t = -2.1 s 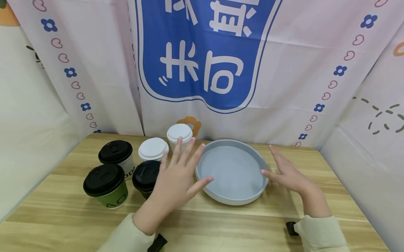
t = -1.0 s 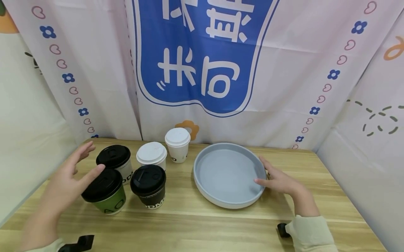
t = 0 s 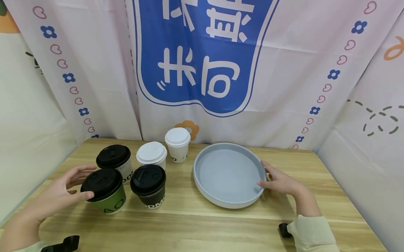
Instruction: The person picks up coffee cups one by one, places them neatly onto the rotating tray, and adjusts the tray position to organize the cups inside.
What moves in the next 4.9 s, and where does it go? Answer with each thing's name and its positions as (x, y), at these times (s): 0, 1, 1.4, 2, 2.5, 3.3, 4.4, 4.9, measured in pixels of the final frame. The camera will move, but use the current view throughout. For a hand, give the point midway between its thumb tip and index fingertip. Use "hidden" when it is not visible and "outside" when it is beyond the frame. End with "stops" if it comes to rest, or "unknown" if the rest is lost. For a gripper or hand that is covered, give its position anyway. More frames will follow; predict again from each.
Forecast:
green coffee cup with black lid: (104, 190) (105, 190) (103, 191) (102, 193) (101, 190) (114, 199) (165, 190) (191, 183)
left hand: (90, 177) (97, 181) (96, 181) (94, 182) (92, 180) (105, 188) (156, 183) (185, 178)

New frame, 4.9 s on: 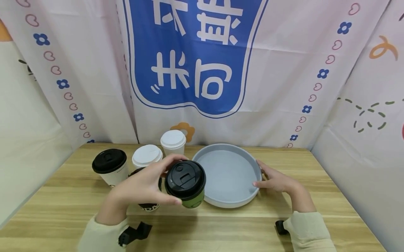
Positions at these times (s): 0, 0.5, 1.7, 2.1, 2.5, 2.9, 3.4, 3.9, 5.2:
green coffee cup with black lid: (186, 184) (204, 178) (221, 179) stops
left hand: (180, 179) (198, 172) (216, 173) (217, 174) (217, 174) (219, 174) (216, 171) (182, 164) (135, 170)

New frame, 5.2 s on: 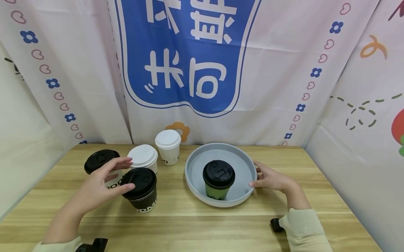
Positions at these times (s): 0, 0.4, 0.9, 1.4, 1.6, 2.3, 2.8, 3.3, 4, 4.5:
black coffee cup with black lid: (140, 190) (140, 190) (140, 190) (140, 189) (140, 190) (140, 189) (140, 189) (148, 185) (157, 180) (161, 178)
left hand: (129, 171) (127, 174) (130, 178) (133, 181) (133, 182) (137, 182) (136, 181) (144, 178) (154, 173) (159, 170)

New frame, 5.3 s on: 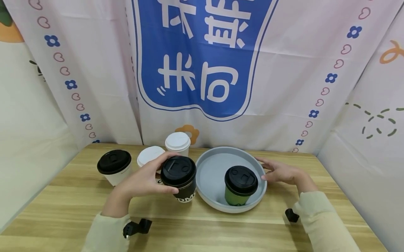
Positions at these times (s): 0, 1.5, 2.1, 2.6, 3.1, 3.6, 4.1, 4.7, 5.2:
green coffee cup with black lid: (241, 185) (250, 185) stops
black coffee cup with black lid: (179, 178) (179, 178) (180, 179) (182, 179) (181, 179) (182, 180) (187, 175) (208, 174) (216, 178)
left hand: (175, 171) (174, 171) (175, 172) (176, 172) (176, 173) (178, 173) (182, 169) (204, 167) (213, 172)
right hand: (252, 167) (259, 179) (258, 180) (257, 177) (256, 173) (255, 171) (254, 169) stops

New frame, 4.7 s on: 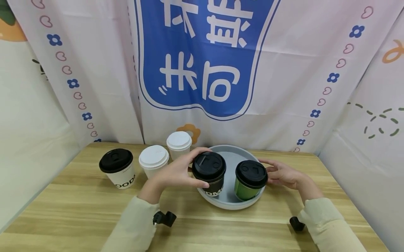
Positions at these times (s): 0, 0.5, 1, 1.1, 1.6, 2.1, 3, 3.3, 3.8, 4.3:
black coffee cup with black lid: (210, 174) (217, 178) (221, 181) (221, 183) (224, 186) stops
left hand: (205, 166) (214, 172) (217, 177) (218, 178) (221, 181) (220, 178) (156, 155) (132, 149) (108, 151) (109, 159)
right hand: (255, 167) (255, 167) (253, 167) (252, 167) (254, 168) (256, 174) (255, 179) stops

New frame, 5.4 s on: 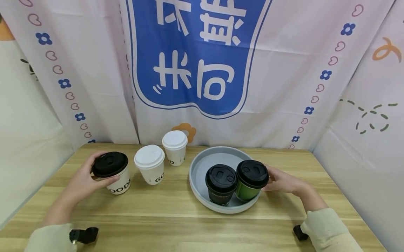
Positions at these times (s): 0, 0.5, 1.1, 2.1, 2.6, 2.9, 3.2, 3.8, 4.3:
green coffee cup with black lid: (251, 180) (251, 180) (251, 180) (254, 177) (256, 173) stops
black coffee cup with black lid: (221, 184) (221, 184) (221, 184) (228, 186) (233, 186) stops
white coffee cup with black lid: (112, 172) (108, 175) (119, 175) (146, 170) (157, 169) (162, 169) stops
left hand: (107, 164) (106, 168) (118, 168) (144, 162) (154, 162) (158, 162) stops

